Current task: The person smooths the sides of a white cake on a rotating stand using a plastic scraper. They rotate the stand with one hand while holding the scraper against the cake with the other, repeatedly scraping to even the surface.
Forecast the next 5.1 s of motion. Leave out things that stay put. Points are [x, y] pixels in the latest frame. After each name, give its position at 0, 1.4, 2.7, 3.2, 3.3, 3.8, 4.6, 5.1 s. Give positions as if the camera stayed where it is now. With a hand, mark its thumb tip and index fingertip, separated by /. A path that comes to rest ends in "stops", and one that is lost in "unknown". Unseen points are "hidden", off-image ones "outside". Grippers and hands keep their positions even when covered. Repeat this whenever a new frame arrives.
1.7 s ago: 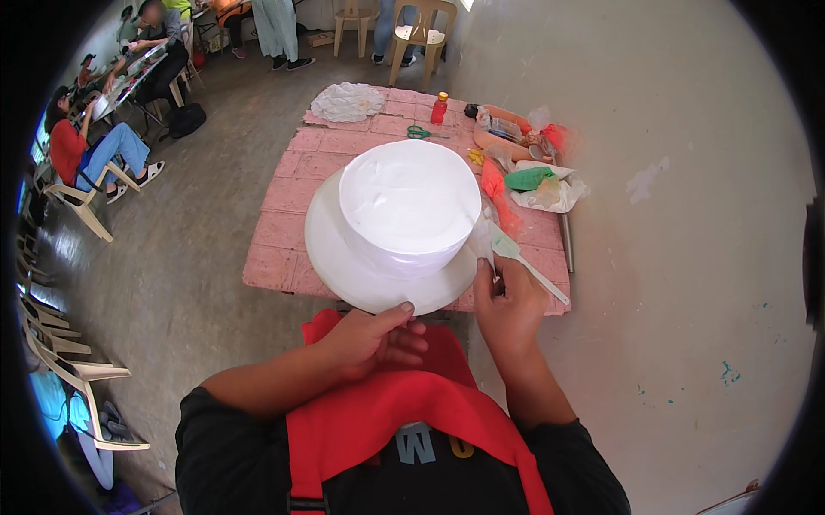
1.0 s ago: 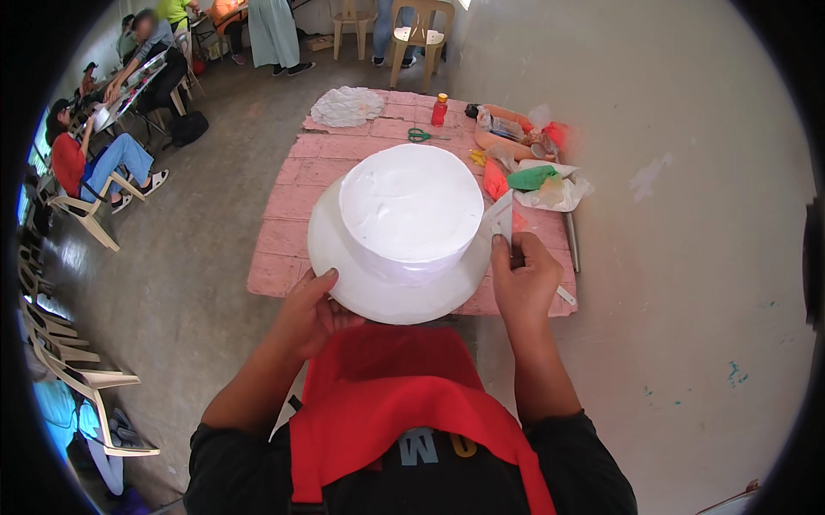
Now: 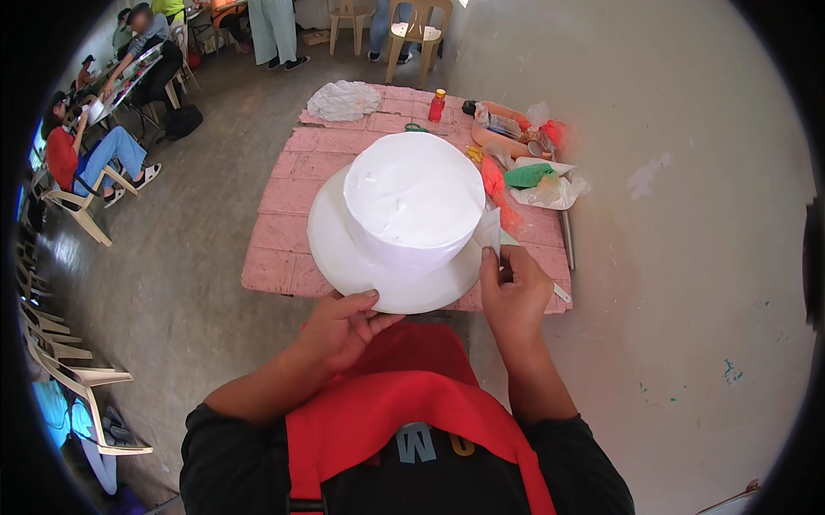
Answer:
triangular plastic scraper: [490, 232] [507, 195] [486, 234] [504, 199] [497, 191] [485, 209] [482, 226] [503, 228]
left hand: [374, 292]/[383, 269] [345, 264]/[349, 245] [391, 297]/[397, 295] [339, 277]/[355, 271] [328, 266]/[343, 258] [338, 272]/[348, 252] [378, 297]/[383, 279] [394, 316]/[396, 298]
right hand: [488, 255]/[496, 254] [504, 216]/[510, 220] [484, 258]/[492, 254] [502, 223]/[510, 225] [495, 215]/[501, 218] [483, 231]/[490, 230] [480, 250]/[489, 245] [502, 251]/[510, 251]

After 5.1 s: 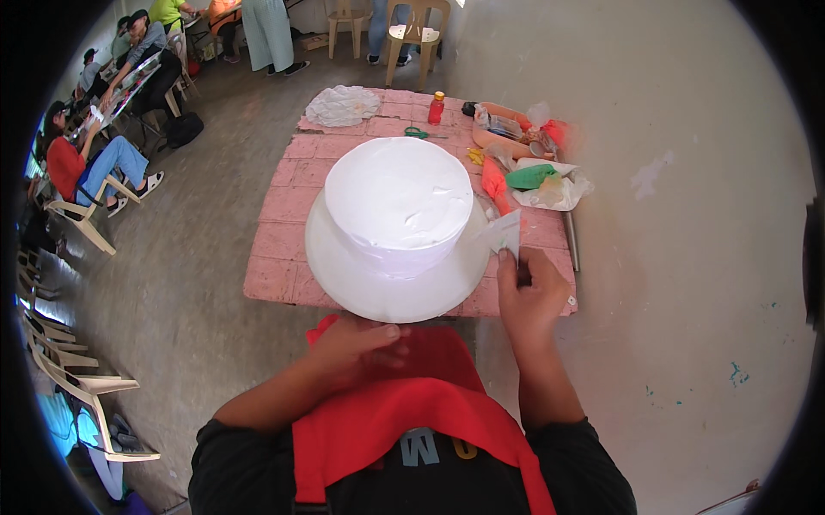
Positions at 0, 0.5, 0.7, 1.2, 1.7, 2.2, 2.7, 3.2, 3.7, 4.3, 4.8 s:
triangular plastic scraper: [505, 233] [489, 205] [486, 213] [483, 222] [482, 233] [480, 251] [499, 214] [480, 211] [478, 225] [476, 246] [505, 201]
left hand: [395, 325]/[399, 305] [328, 273]/[340, 251] [334, 277]/[347, 255] [355, 295]/[366, 270] [379, 307]/[388, 289] [408, 316]/[415, 308] [334, 280]/[352, 272] [342, 282]/[352, 261] [370, 304]/[380, 289] [402, 317]/[407, 304] [333, 285]/[348, 269]
right hand: [504, 257]/[512, 256] [487, 229]/[495, 229] [486, 236]/[493, 234] [480, 244]/[490, 240] [479, 256]/[487, 251] [476, 272]/[486, 270] [499, 238]/[507, 237] [479, 236]/[487, 235] [477, 249]/[486, 247] [476, 270]/[483, 266] [504, 228]/[511, 231]

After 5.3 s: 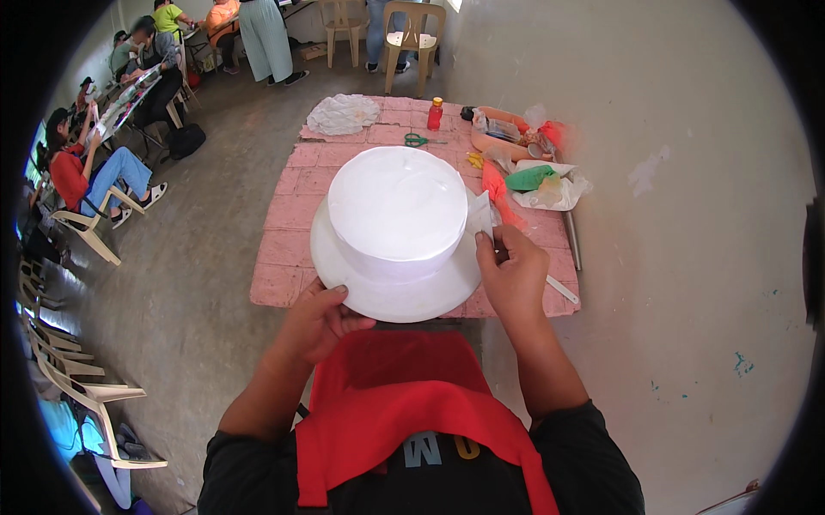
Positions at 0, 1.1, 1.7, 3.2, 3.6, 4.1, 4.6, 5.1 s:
triangular plastic scraper: [482, 215] [482, 241] [499, 203] [483, 245] [506, 227] [486, 217] [486, 230] [484, 242]
left hand: [343, 286]/[354, 265] [407, 318]/[415, 309] [332, 282]/[350, 272] [423, 314]/[433, 306] [415, 333]/[419, 318] [353, 289]/[365, 277] [377, 304]/[388, 297] [408, 311]/[421, 312]
right hand: [482, 239]/[489, 240] [479, 265]/[488, 263] [498, 229]/[505, 231] [483, 269]/[491, 269] [505, 249]/[513, 251] [486, 242]/[493, 243] [485, 254]/[494, 254] [483, 266]/[492, 265]

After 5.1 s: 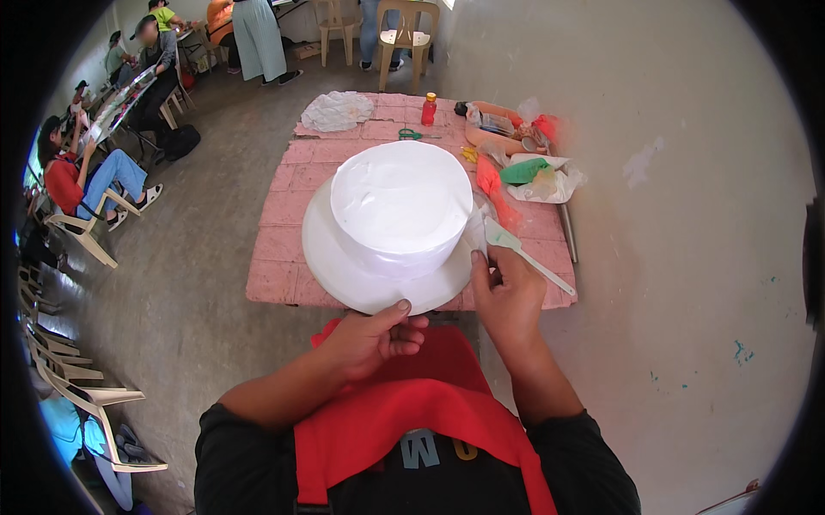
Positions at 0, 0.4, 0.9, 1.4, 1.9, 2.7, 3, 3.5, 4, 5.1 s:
white frosted cake: [401, 207] [400, 207] [399, 207] [402, 202] [403, 198] [401, 182] [403, 181] [402, 199] [397, 188] [401, 180]
white rotating cake stand: [384, 288] [385, 289] [383, 289] [386, 284] [386, 281] [388, 260] [390, 258] [387, 282] [385, 268] [386, 256]
triangular plastic scraper: [478, 233] [501, 232] [486, 202] [480, 206] [479, 218] [516, 238] [515, 222] [518, 154] [513, 157] [500, 156]
left hand: [403, 304]/[416, 306] [420, 324]/[426, 318] [342, 289]/[359, 275] [371, 301]/[380, 276] [394, 302]/[399, 284] [396, 282]/[398, 267] [362, 276]/[378, 268] [330, 252]/[334, 238] [337, 261]/[343, 240] [329, 249]/[337, 243]
right hand: [477, 258]/[487, 256] [503, 256]/[510, 255] [487, 225]/[493, 228] [481, 229]/[488, 230] [477, 242]/[484, 234] [520, 254]/[517, 256] [526, 233]/[521, 240] [523, 167]/[525, 171] [519, 173]/[522, 170] [531, 171]/[526, 156]

